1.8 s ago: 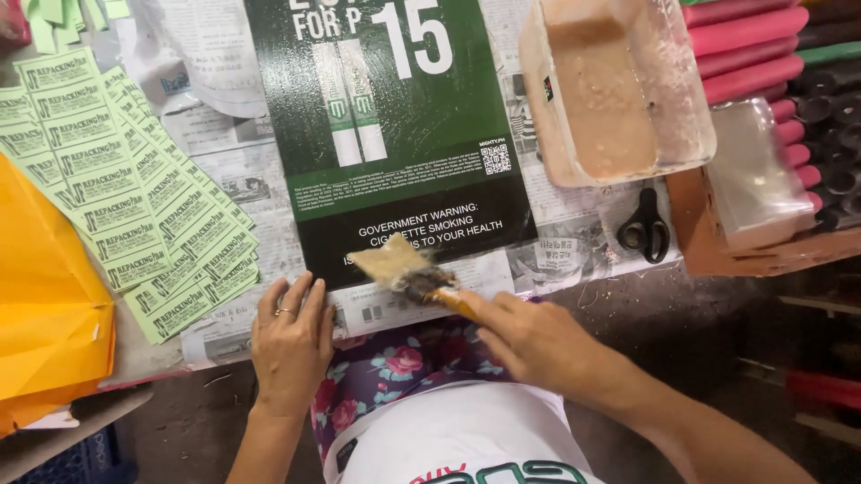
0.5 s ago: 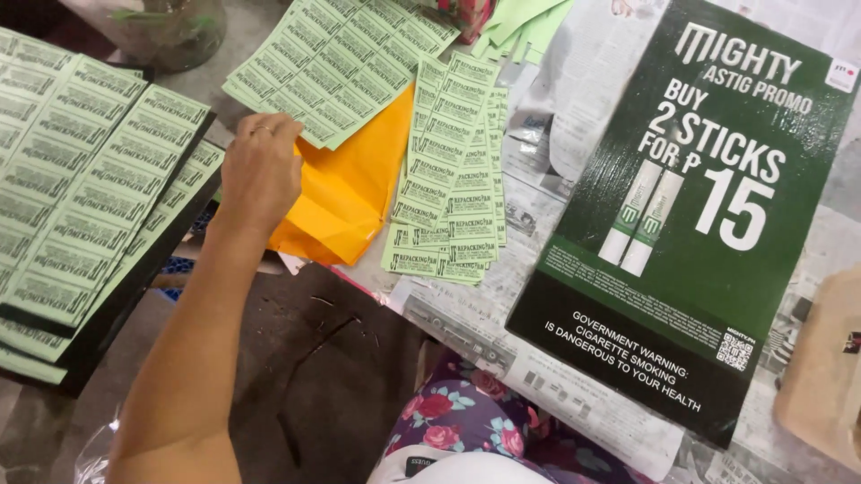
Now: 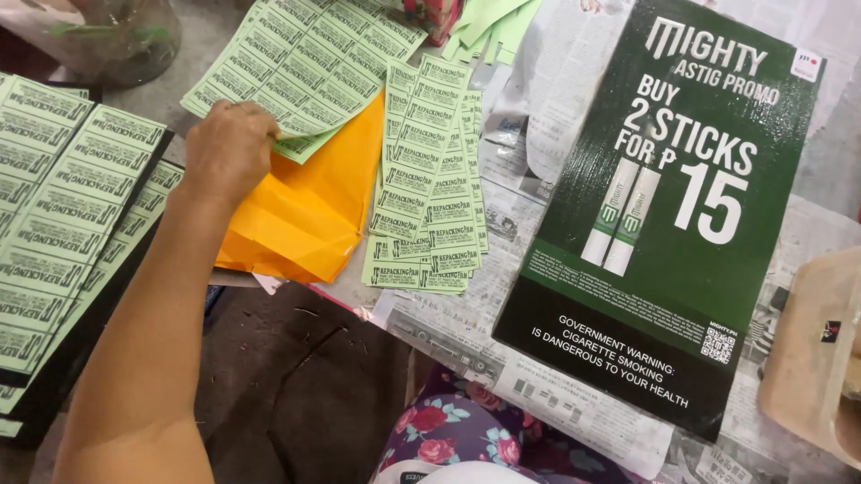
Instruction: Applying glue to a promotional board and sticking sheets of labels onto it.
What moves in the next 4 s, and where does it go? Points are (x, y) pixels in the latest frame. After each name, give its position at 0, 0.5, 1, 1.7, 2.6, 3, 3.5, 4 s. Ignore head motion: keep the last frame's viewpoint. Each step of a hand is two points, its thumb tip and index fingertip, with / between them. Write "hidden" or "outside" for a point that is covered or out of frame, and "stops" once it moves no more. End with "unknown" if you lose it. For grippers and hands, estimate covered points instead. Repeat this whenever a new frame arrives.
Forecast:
large green label sheet: (299, 65) (302, 59) (513, 348) (719, 141) (745, 46) (740, 54) stops
left hand: (260, 135)/(275, 137) (222, 65)/(228, 55) (264, 304)/(247, 251) (541, 206)/(546, 209) (613, 67)/(622, 71) (617, 70)/(620, 74) (616, 82)/(618, 84) (665, 95)/(666, 51)

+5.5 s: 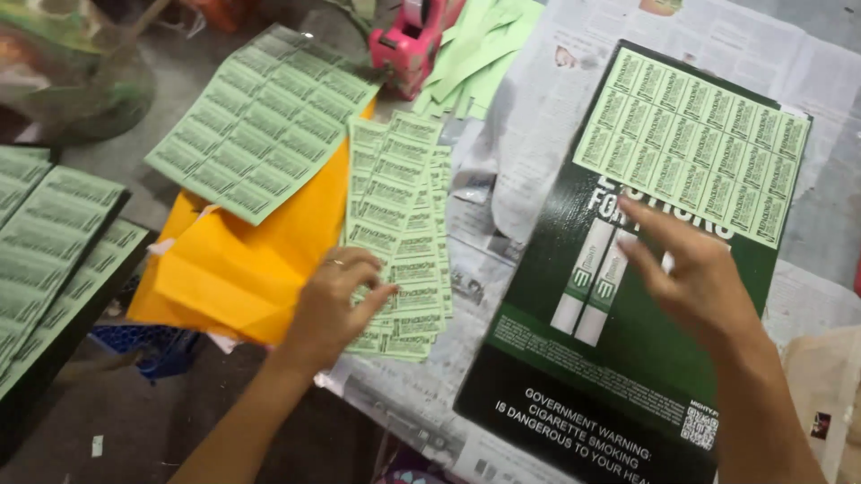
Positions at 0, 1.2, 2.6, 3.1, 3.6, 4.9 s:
large green label sheet: (262, 124) (264, 119) (267, 107) (308, 226) (353, 360) (627, 270)
left hand: (395, 288)/(377, 286) (223, 192)/(223, 209) (61, 121)/(92, 146) unknown
right hand: (621, 252)/(622, 199) outside/(628, 466) outside/(591, 446) (533, 309)/(430, 332) (537, 396)/(562, 322) (676, 252)/(683, 230)

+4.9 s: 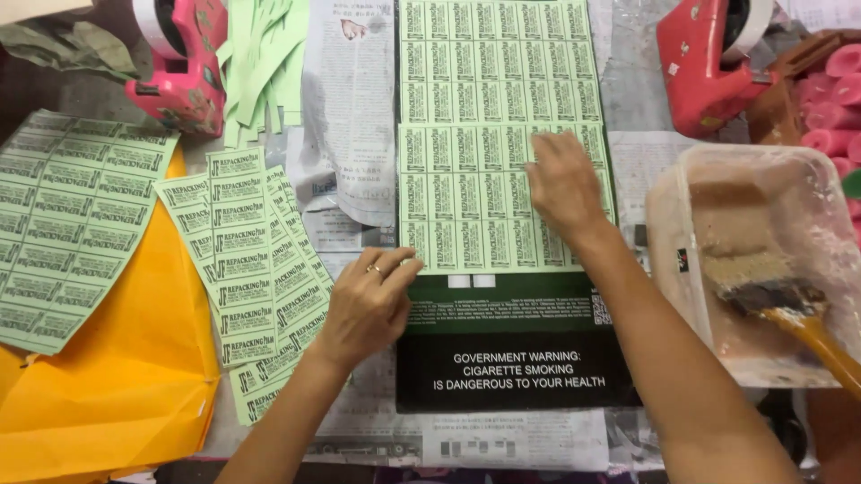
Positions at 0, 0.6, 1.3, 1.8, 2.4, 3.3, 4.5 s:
narrow green label strip: (249, 255) (249, 255) (249, 255) (249, 255) (249, 255) (249, 255) (226, 281)
left hand: (399, 285)/(422, 264) (419, 244)/(433, 231) (469, 210)/(444, 165) (470, 209)/(445, 165) (471, 211)/(445, 166) (428, 273)/(426, 220) (245, 359)/(240, 345)
right hand: (526, 164)/(525, 141) (513, 142)/(538, 118) (517, 185)/(537, 151) (518, 186)/(537, 151) (518, 186)/(537, 151) (466, 240)/(478, 196) (528, 456)/(516, 418)

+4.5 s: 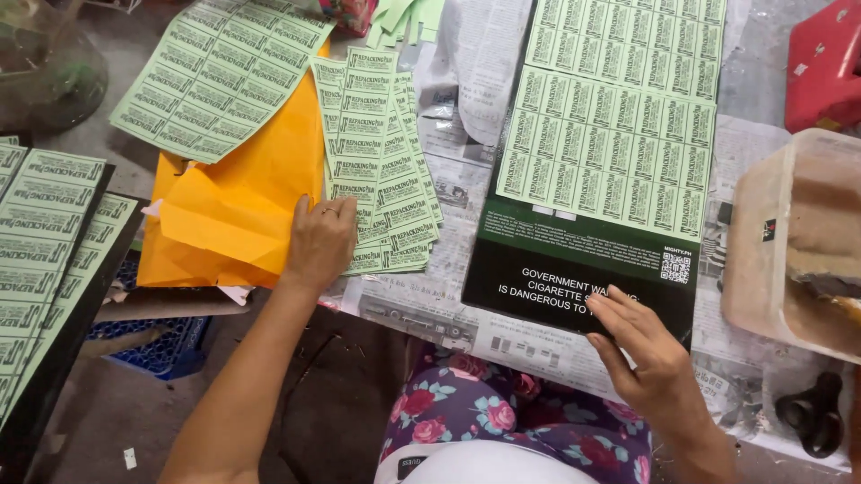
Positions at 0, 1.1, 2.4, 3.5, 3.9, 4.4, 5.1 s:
narrow green label strip: (361, 141) (426, 211) (603, 245) (597, 241) (598, 241) (594, 244) (601, 248)
left hand: (352, 216)/(352, 203) (485, 308)/(457, 242) (507, 218)/(504, 196) (529, 248)/(523, 225) (520, 241)/(519, 232) (513, 246)/(512, 235) (500, 233)/(500, 228)
right hand: (590, 342)/(591, 302) (476, 265)/(472, 248) (676, 279)/(721, 240) (639, 271)/(645, 248) (644, 270)/(646, 249) (644, 265)/(643, 249) (628, 268)/(620, 254)

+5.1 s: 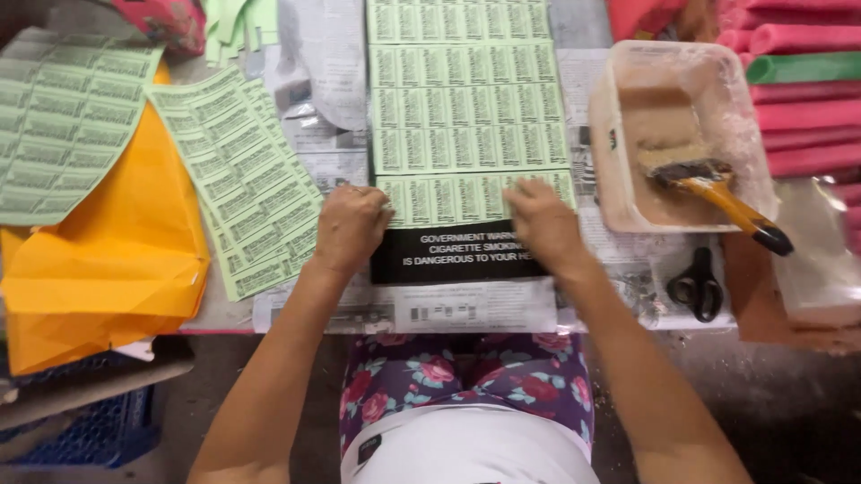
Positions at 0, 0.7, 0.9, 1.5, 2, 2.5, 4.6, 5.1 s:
narrow green label strip: (262, 168) (262, 168) (262, 168) (254, 161) (266, 180) (251, 185) (603, 300) hidden
narrow green label strip: (213, 191) (213, 191) (213, 191) (213, 191) (212, 184) (215, 209) (262, 168) (262, 168)
left hand: (388, 213)/(385, 208) (300, 251)/(294, 236) (296, 244)/(297, 237) (283, 232)/(288, 231) (212, 246)/(279, 250) (247, 237)/(231, 239) (394, 286)/(403, 254) (404, 256)/(375, 229)
right hand: (511, 211)/(501, 201) (394, 235)/(392, 227) (393, 234)/(386, 222) (309, 236)/(312, 197) (316, 220)/(304, 169) (314, 223)/(309, 191) (716, 289)/(720, 264) unknown

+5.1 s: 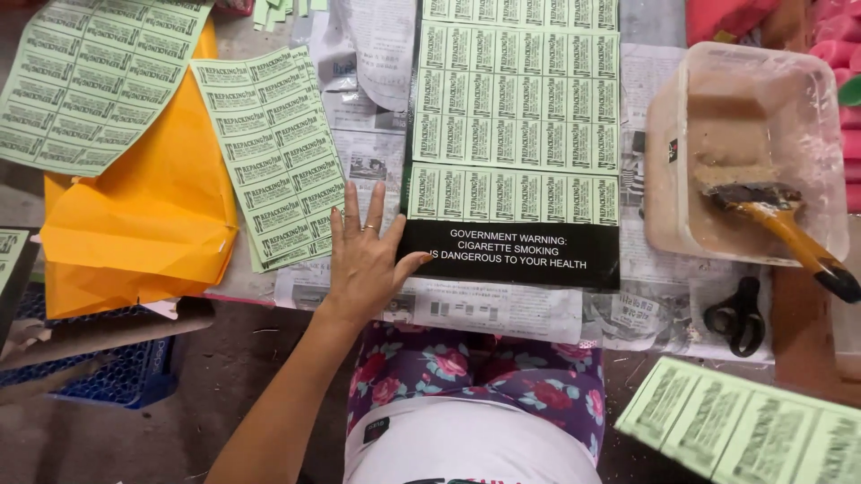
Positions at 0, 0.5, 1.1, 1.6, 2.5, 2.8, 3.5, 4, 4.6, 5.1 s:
left hand: (433, 254)/(406, 221) (542, 303)/(589, 298) (418, 253)/(415, 228) (422, 244)/(411, 210) (432, 272)/(437, 255) (436, 271)/(438, 254) (434, 270)/(438, 250) (411, 258)/(413, 249) (377, 283)/(381, 256) (369, 282)/(372, 256)

